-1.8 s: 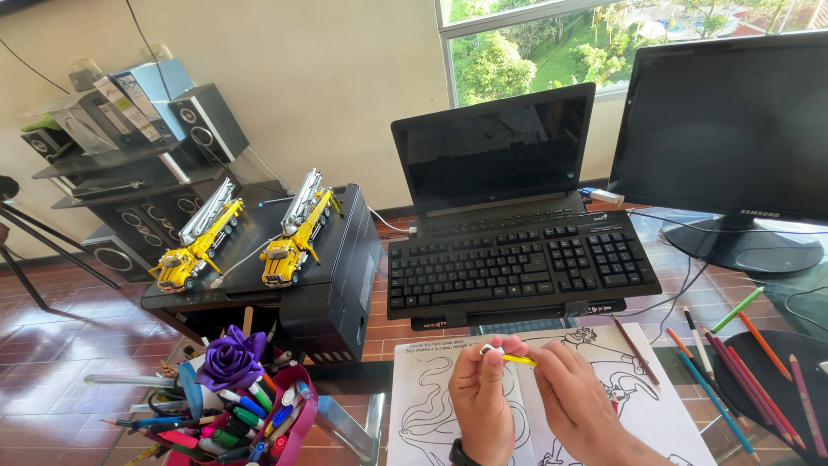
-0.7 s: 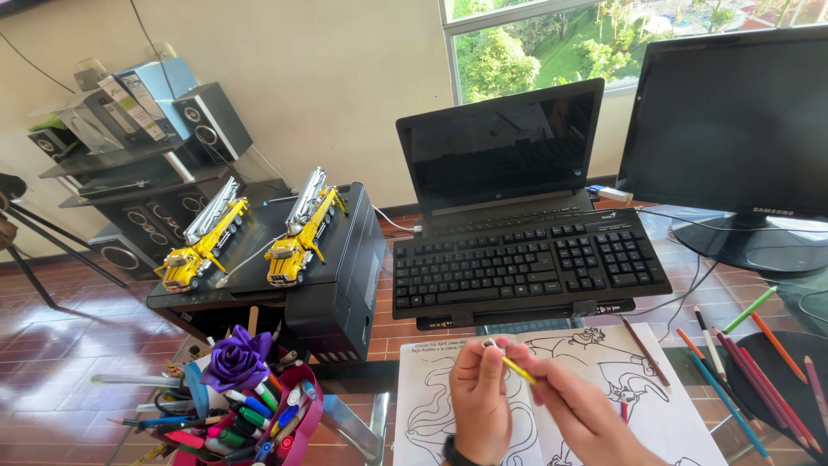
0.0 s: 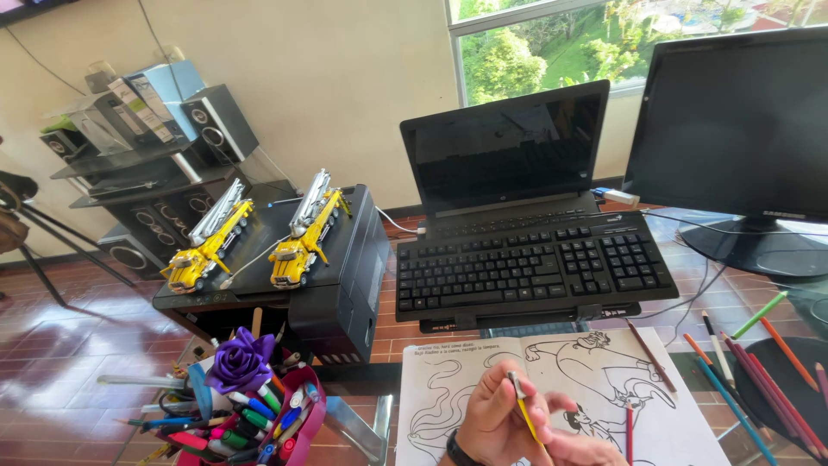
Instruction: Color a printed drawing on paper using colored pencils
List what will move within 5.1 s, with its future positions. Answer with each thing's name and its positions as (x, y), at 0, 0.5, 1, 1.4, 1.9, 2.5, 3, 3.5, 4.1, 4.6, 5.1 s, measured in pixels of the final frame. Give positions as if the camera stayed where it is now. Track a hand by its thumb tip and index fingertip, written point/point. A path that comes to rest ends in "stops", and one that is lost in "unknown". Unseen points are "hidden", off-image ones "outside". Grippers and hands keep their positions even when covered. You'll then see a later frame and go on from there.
yellow colored pencil: (529, 422) (538, 368) (541, 366) (538, 385) (534, 393) (538, 407) (537, 377) (539, 420) (542, 383) (538, 402) (540, 386)
small metal pencil sharpener: (512, 378) (496, 337) (503, 342) (512, 347) (503, 341) (524, 363) (506, 342) (522, 372) (528, 351) (523, 354) (527, 348)
left hand: (508, 380)/(525, 390) (501, 342)/(512, 343) (505, 345)/(517, 347) (512, 350)/(526, 353) (503, 345)/(515, 350) (520, 368)/(538, 371) (507, 347)/(518, 351) (519, 372)/(537, 385) (529, 357)/(543, 363) (520, 361)/(535, 363) (527, 351)/(538, 361)
right hand: (553, 458)/(536, 416) (550, 381)/(544, 379) (553, 382)/(533, 350) (545, 395)/(527, 367) (537, 388)/(523, 373) (546, 406)/(546, 441) (544, 390)/(535, 386) (556, 429)/(528, 427) (545, 391)/(533, 360) (545, 379)/(521, 365) (544, 388)/(538, 401)

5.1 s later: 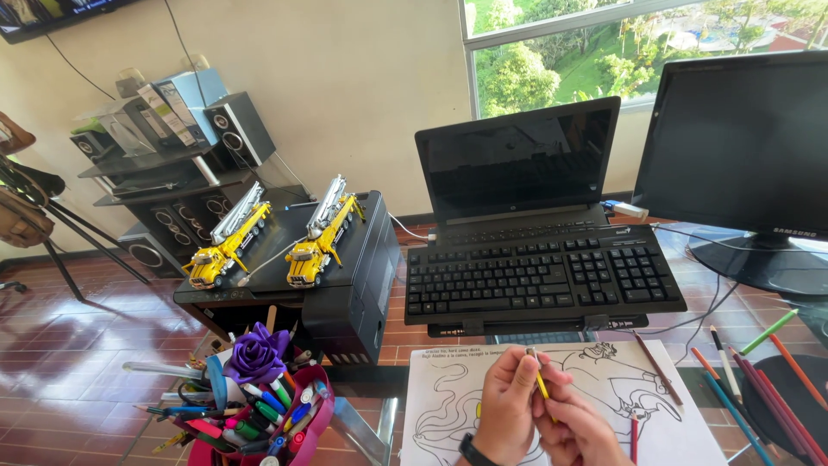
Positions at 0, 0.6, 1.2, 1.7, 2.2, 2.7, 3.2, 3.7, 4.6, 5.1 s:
yellow colored pencil: (545, 393) (535, 399) (536, 383) (544, 376) (544, 419) (545, 379) (544, 424) (542, 378) (538, 414) (536, 431)
small metal pencil sharpener: (532, 353) (499, 336) (501, 337) (519, 349) (529, 377) (521, 353) (535, 386) (516, 348) (525, 425) (507, 368)
left hand: (532, 357)/(543, 367) (494, 341)/(510, 342) (497, 341)/(511, 341) (520, 354)/(533, 352) (528, 380)/(545, 393) (524, 357)/(535, 358) (529, 390)/(547, 402) (518, 351)/(530, 356) (520, 430)/(538, 451) (501, 367)/(525, 384)
right hand: (548, 395)/(542, 408) (537, 403)/(529, 414) (539, 396)/(526, 400) (550, 388)/(539, 373) (552, 419)/(535, 409) (552, 393)/(538, 356) (556, 423)/(544, 392) (548, 389)/(529, 355) unknown

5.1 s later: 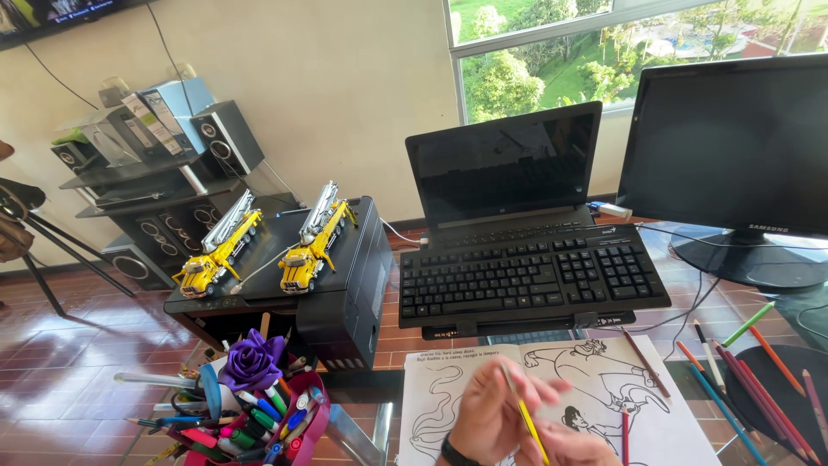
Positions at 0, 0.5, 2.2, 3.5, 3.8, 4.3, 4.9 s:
yellow colored pencil: (533, 432) (534, 413) (569, 377) stops
small metal pencil sharpener: (505, 370) (484, 342) (487, 351) (827, 411) hidden hidden hidden
left hand: (498, 370)/(522, 386) (477, 344)/(496, 344) (481, 341)/(488, 350) outside/(806, 424) outside outside outside
right hand: (523, 445)/(513, 426) (534, 407)/(524, 429) unknown

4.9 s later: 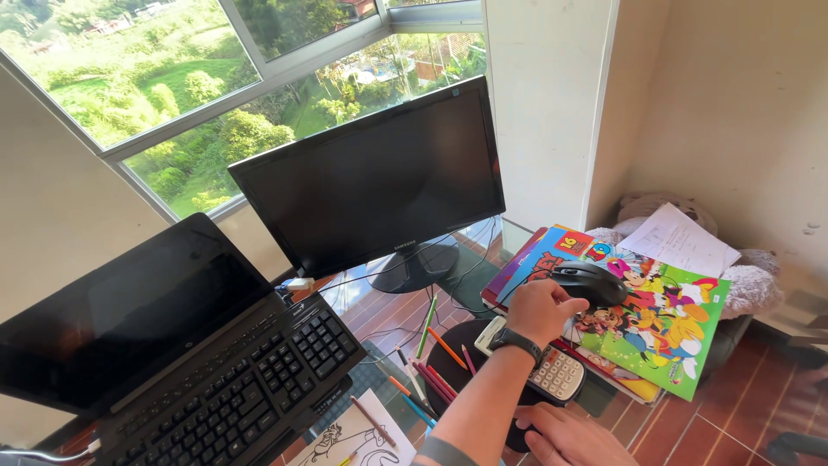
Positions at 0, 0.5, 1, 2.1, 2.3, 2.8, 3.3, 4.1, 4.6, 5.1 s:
yellow colored pencil: (345, 462) (345, 462) (345, 462) outside outside outside outside outside outside outside
left hand: (587, 301)/(568, 307) (576, 300)/(567, 306) (455, 370)/(462, 377) outside outside outside outside outside outside outside
right hand: (522, 430)/(516, 424) (519, 436)/(508, 421) (502, 437)/(480, 415) outside outside outside/(306, 463) outside outside outside outside

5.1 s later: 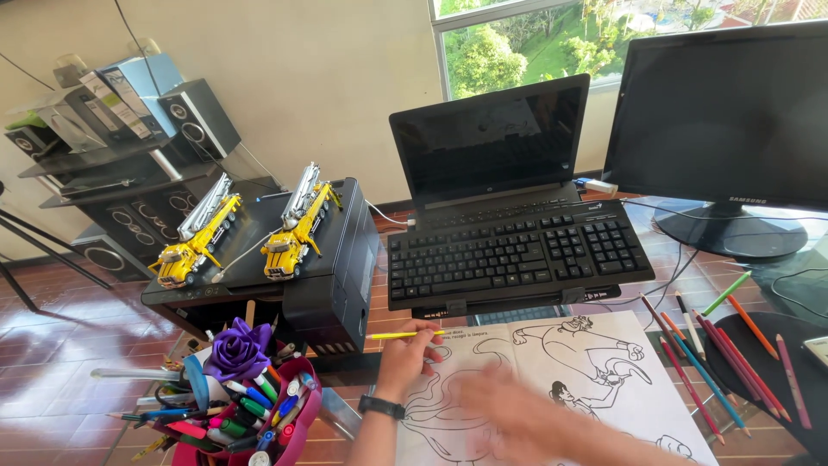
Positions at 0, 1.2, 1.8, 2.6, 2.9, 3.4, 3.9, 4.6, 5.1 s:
yellow colored pencil: (408, 334) (422, 359) stops
left hand: (427, 329)/(440, 332) (454, 365)/(446, 366) (453, 370)/(441, 374) (453, 367)/(443, 371) stops
right hand: (471, 437)/(450, 411) (490, 399)/(479, 350) stops

